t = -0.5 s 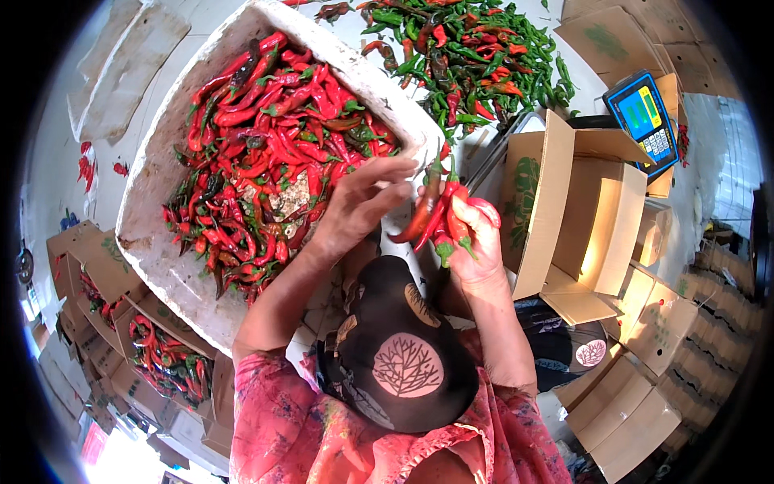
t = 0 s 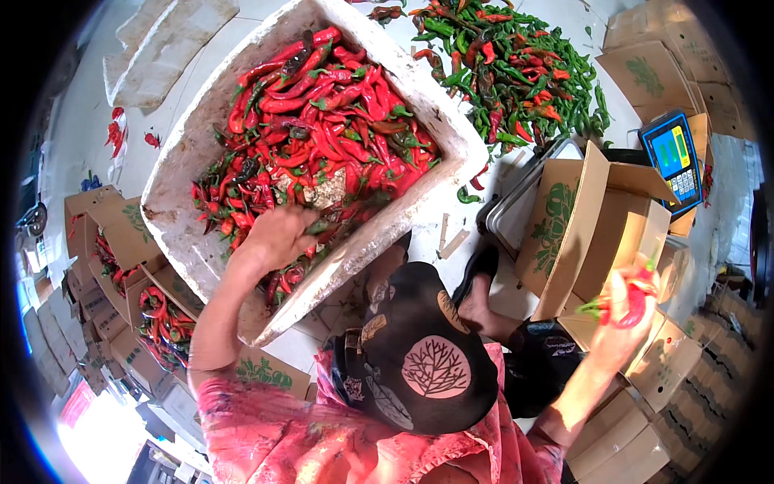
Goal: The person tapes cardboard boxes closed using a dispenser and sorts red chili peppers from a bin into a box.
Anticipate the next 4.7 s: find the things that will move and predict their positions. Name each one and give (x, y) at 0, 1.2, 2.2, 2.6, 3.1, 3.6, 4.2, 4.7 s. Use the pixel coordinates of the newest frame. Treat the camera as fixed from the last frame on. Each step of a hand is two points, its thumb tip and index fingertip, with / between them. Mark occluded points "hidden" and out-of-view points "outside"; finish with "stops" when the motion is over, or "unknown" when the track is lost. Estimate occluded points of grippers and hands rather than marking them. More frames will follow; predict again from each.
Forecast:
bunch of red chili peppers: hidden (433, 207) (483, 236) (481, 240) (536, 247) (616, 273) (592, 287) hidden
left hand: (319, 233)/(326, 211) (417, 228)/(415, 228) (390, 186)/(395, 174) (394, 190)/(398, 177) (492, 264)/(506, 248) (484, 224)/(485, 208) (476, 229)/(480, 208) (474, 232)/(477, 214)
right hand: (615, 276)/(638, 258) (456, 232)/(455, 211) (477, 221)/(466, 204) (476, 224)/(467, 213) (543, 244)/(536, 220) (606, 267)/(620, 255) (587, 280)/(599, 265) (477, 299)/(461, 220)

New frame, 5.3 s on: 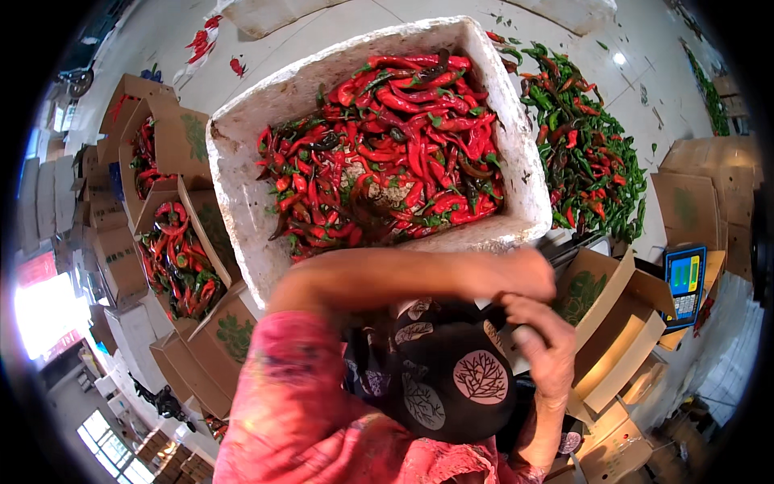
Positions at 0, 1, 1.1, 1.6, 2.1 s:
handful of red chili peppers: hidden (430, 153) (432, 154) (440, 177) (470, 206)
left hand: (514, 293)/(517, 281) (425, 163)/(424, 149) (427, 165)/(423, 151) (448, 158)/(449, 167) (475, 227)/(475, 217)
right hand: (516, 329)/(508, 310) (492, 383)/(501, 381) (499, 386)/(509, 384) (482, 368)/(485, 352) (499, 237)/(511, 216)

